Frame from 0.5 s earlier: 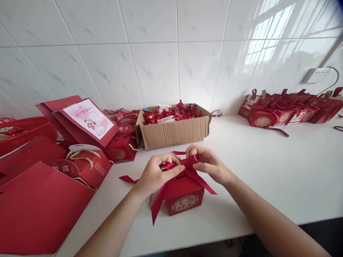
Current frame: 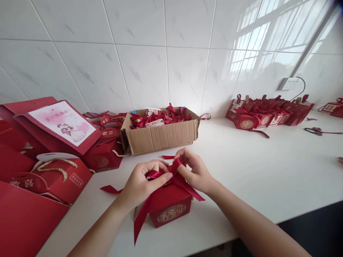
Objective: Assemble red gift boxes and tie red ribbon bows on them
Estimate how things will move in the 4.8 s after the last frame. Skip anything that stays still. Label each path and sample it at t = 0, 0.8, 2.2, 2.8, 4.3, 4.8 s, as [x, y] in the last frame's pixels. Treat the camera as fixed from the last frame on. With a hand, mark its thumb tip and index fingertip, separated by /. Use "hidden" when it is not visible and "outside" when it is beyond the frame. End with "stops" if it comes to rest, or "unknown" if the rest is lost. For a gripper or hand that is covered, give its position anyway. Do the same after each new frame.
red hexagonal gift box with ribbon bow: [169, 201] [171, 201] [165, 205] [165, 188] outside outside
left hand: [170, 172]/[152, 180] [172, 177]/[152, 182] [171, 172]/[159, 178] [145, 149]/[141, 146] [170, 174]/[171, 166] [169, 173]/[170, 160]
right hand: [178, 166]/[178, 164] [185, 165]/[183, 164] [178, 162]/[174, 155] [177, 192]/[167, 150] [223, 148]/[225, 144] [223, 148]/[226, 144]

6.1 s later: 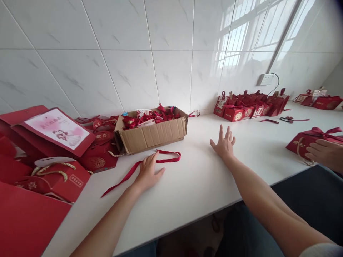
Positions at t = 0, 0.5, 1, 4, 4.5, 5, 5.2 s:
long red satin ribbon: [165, 161] [165, 161] [165, 161] hidden hidden [208, 152] [196, 154]
plain red tapered gift box: [26, 221] [26, 221] [26, 221] [26, 221] [91, 195] [139, 176] [155, 170]
left hand: [164, 168]/[160, 152] [156, 161]/[154, 155] [154, 160]/[153, 154] unknown
right hand: [212, 139]/[222, 126] [213, 144]/[213, 136] [213, 145]/[212, 142] unknown

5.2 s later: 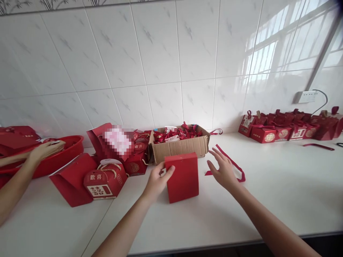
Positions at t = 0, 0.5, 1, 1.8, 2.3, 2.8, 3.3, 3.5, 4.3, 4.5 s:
plain red tapered gift box: [182, 177] [187, 163] stops
dark red handle strap: hidden hidden hidden hidden [222, 156] [196, 193] [191, 192] [190, 195] [183, 190] [192, 166]
left hand: [170, 167]/[173, 162] [163, 150]/[163, 143] [163, 163]/[163, 160] [163, 165]/[162, 162] [164, 156]/[161, 144] [191, 177]/[199, 171] [190, 178]/[194, 179] [188, 179]/[191, 180] [180, 170]/[176, 156] [180, 162]/[168, 146]
right hand: [209, 161]/[209, 152] [191, 141]/[188, 139] [199, 138]/[195, 139] [185, 118]/[183, 120] [217, 140]/[220, 141] [203, 181]/[202, 179] [198, 183]/[197, 178] [197, 184]/[196, 178] [192, 176]/[192, 173] [196, 166]/[194, 167]

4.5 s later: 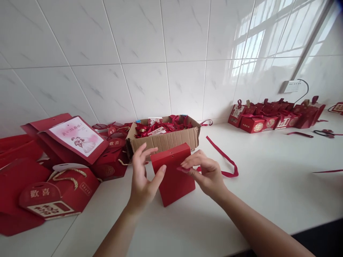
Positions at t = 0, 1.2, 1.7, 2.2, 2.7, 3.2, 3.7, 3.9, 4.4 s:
plain red tapered gift box: [173, 176] [176, 182] [177, 176] [177, 176] [177, 174] [178, 180] [179, 183] stops
dark red handle strap: [181, 170] [176, 174] [217, 163] [236, 188] [185, 174] [180, 178] [172, 174] [171, 175] [167, 180]
white illustrated card tag: [158, 131] [158, 131] [158, 131] [158, 127] [159, 123] [161, 135] [166, 144] [166, 145] [166, 159]
left hand: [164, 165]/[148, 144] [170, 165]/[168, 163] [157, 127]/[157, 129] unknown
right hand: [185, 169]/[183, 171] [180, 171]/[180, 171] [223, 144]/[216, 145] [226, 158]/[215, 156] [190, 162]/[189, 168] [190, 164]/[186, 169] [187, 164]/[185, 166] stops

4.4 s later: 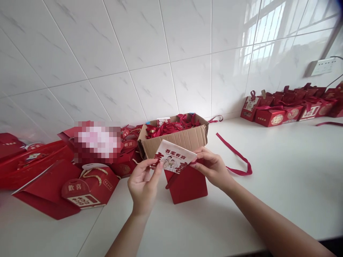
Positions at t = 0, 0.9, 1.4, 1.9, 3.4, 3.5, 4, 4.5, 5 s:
plain red tapered gift box: [187, 181] [187, 182] [185, 183] [185, 183] [189, 178] [191, 175] [187, 173] stops
dark red handle strap: [174, 178] [179, 187] [176, 182] [178, 175] [178, 172] [182, 169] [168, 156] [175, 178] [175, 176]
white illustrated card tag: [174, 158] [179, 168] [182, 167] [184, 168] [190, 170] [192, 167] [189, 170] stops
left hand: [160, 164]/[152, 156] [172, 166]/[168, 158] [176, 163]/[172, 161] [178, 165]/[173, 163] [181, 184]/[168, 169] [183, 179]/[172, 174] [158, 151]/[147, 145] [175, 172]/[181, 166] [178, 171]/[184, 168]
right hand: [192, 163]/[190, 164] [191, 171]/[191, 171] [187, 173]/[187, 173] [185, 169]/[184, 169] [192, 163]/[202, 165] [195, 159]/[205, 162] [191, 170]/[200, 172] [188, 179]/[194, 181] [189, 178]/[193, 181]

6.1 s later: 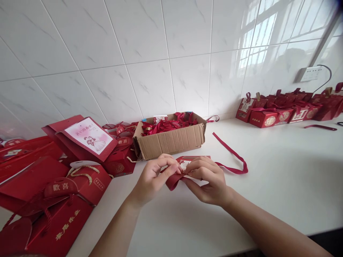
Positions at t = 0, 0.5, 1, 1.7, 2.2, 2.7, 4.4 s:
plain red tapered gift box: [190, 166] [188, 165] [188, 167] [186, 163] [253, 137] [266, 143] [233, 114]
dark red handle strap: [173, 181] [178, 181] [177, 166] [175, 154] [270, 114] [273, 123] [236, 100]
white illustrated card tag: [185, 167] [186, 165] [189, 166] [187, 161] [260, 130] [270, 134] [234, 109]
plain red tapered gift box: [28, 183] [28, 183] [28, 183] [28, 183] [28, 183] [28, 183] [64, 161]
left hand: [176, 165]/[180, 176] [180, 169]/[183, 171] [183, 169]/[184, 170] [178, 159]/[179, 158] [178, 165]/[169, 148] [181, 170]/[177, 153] [35, 165]/outside
right hand: [188, 176]/[191, 183] [190, 173]/[193, 178] [188, 170]/[193, 173] [186, 174]/[187, 154] [254, 148]/[260, 144] [259, 152]/[265, 154] [239, 141]/[241, 135]

